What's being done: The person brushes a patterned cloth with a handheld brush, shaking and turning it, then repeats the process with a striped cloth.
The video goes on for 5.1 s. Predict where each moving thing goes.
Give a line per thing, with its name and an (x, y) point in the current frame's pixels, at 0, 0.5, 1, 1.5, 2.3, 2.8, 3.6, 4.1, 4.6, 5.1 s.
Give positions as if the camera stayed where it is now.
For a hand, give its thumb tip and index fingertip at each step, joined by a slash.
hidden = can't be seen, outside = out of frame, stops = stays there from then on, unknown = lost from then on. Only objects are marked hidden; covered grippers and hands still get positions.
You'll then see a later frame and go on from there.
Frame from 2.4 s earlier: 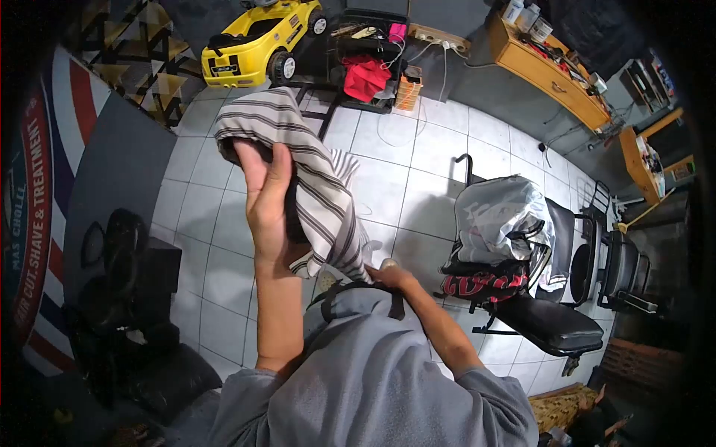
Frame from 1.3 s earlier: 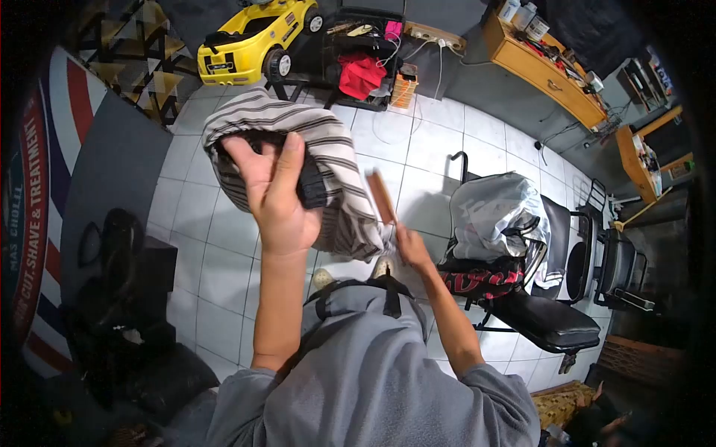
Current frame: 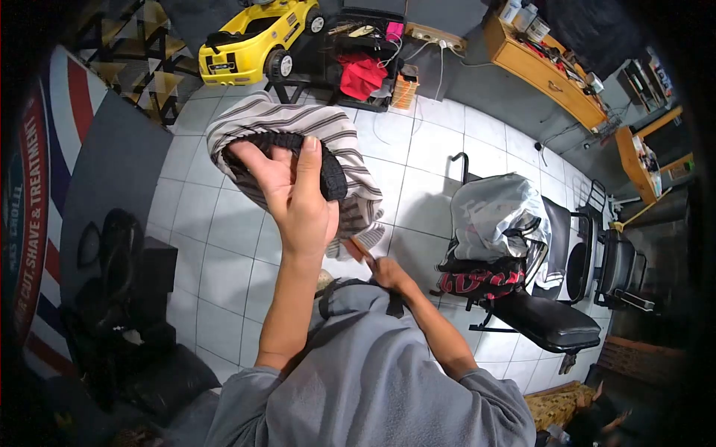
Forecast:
striped barber cape: (319, 156) (342, 200) (381, 227) (355, 219) (338, 203) (334, 211) (349, 199) (353, 183) (355, 161) (348, 193)
wooden hand brush: (361, 251) (412, 168) (464, 124) (384, 198) (365, 177) (383, 223) (393, 207) (370, 227) (416, 150) (392, 235)
left hand: (314, 143)/(252, 113) (325, 177)/(305, 144) (357, 216)/(352, 214) (357, 143)/(359, 179) (351, 165)/(343, 165) (332, 156)/(317, 165) (306, 140)/(332, 139) (309, 142)/(338, 142) (332, 154)/(366, 145) (304, 162)/(349, 159)
right hand: (366, 261)/(372, 261) (385, 219)/(393, 226) (423, 175)/(430, 185) (382, 240)/(374, 255) (384, 230)/(371, 244) (394, 242)/(393, 258) (401, 237)/(398, 250) (376, 244)/(381, 252) (400, 209)/(380, 209) (392, 246)/(398, 257)

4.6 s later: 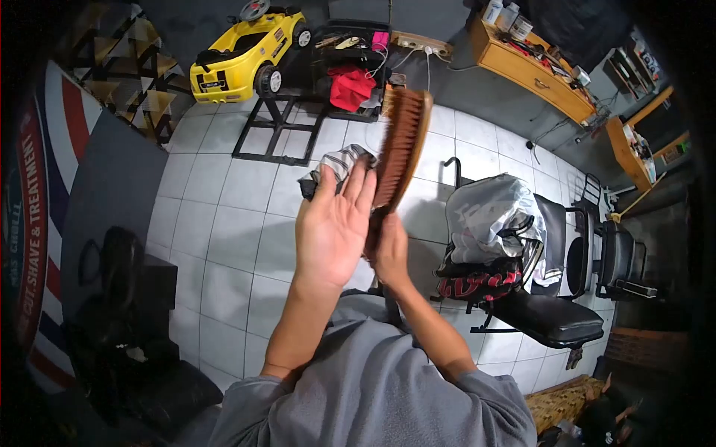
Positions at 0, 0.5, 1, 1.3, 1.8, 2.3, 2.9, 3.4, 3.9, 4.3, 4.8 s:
striped barber cape: (339, 173) (334, 204) (326, 224) (304, 235) (307, 261) (329, 274) (325, 222) (348, 246) (353, 253) (354, 228) (340, 239)
wooden hand brush: (401, 159) (386, 244) (374, 185) (338, 194) (375, 196) (419, 226) (590, 222) (405, 287) (429, 209) (417, 255) (536, 196)
left hand: (317, 168)/(350, 157) (290, 178)/(334, 172) (325, 217)/(334, 220) (302, 230)/(310, 234) (271, 249)/(267, 248) (262, 263)/(261, 247) (214, 198)/(209, 172) (292, 311)/(290, 305) (261, 238)/(257, 215) (281, 292)/(285, 284) (239, 211)/(224, 207)
right hand: (388, 217)/(369, 218) (388, 254)/(394, 264) (347, 238)/(358, 222) (327, 249)/(337, 232) (360, 254)/(368, 253) (430, 285)/(435, 265) (508, 210)/(519, 202) (425, 311)/(421, 306) (441, 249)/(446, 239) (438, 292)/(440, 286) (480, 222)/(486, 207)

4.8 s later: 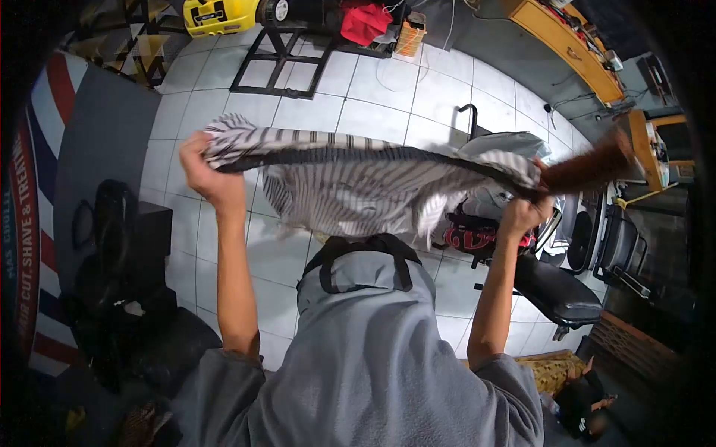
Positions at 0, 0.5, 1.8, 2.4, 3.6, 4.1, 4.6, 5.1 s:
striped barber cape: (364, 184) (364, 194) (372, 214) (365, 232) (362, 196) (361, 204) (366, 215) (365, 224)
wooden hand brush: (582, 171) (426, 230) (433, 249) (411, 260) (449, 138) (437, 224) (463, 234) (450, 201)
left hand: (236, 148)/(217, 145) (290, 256)/(292, 249) (290, 284)/(302, 269) (312, 279)/(310, 289) (259, 179)/(262, 175) (292, 252)/(294, 243) (273, 257)/(277, 248) (269, 205)/(269, 197)
right hand: (518, 184)/(527, 168) (439, 261)/(440, 256) (444, 288)/(437, 276) (427, 284)/(423, 282) (464, 182)/(468, 179) (458, 248)/(459, 245) (455, 259)/(455, 258) (462, 242)/(467, 232)

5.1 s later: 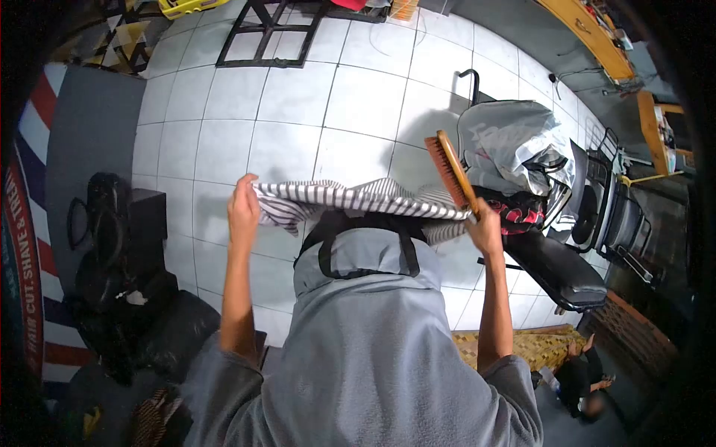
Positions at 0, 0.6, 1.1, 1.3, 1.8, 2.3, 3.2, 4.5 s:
striped barber cape: (358, 201) (364, 179) (357, 178) (348, 174) (350, 164) (356, 185) (364, 206) (383, 150)
wooden hand brush: (453, 173) (540, 136) (528, 145) (495, 138) (514, 130) (509, 220) (474, 232) (357, 137)
left hand: (252, 186)/(251, 177) (222, 152)/(222, 141) (200, 154)/(199, 140) (202, 147)/(200, 136) (196, 143)/(200, 132) (279, 266)/(271, 263) (267, 263)/(261, 264) (353, 148)/(363, 148)
right hand: (466, 219)/(472, 207) (510, 198)/(524, 189) (508, 231)/(526, 203) (507, 210)/(510, 193) (502, 181)/(507, 170) (479, 249)/(491, 236) (471, 264)/(470, 263) (375, 200)/(377, 185)

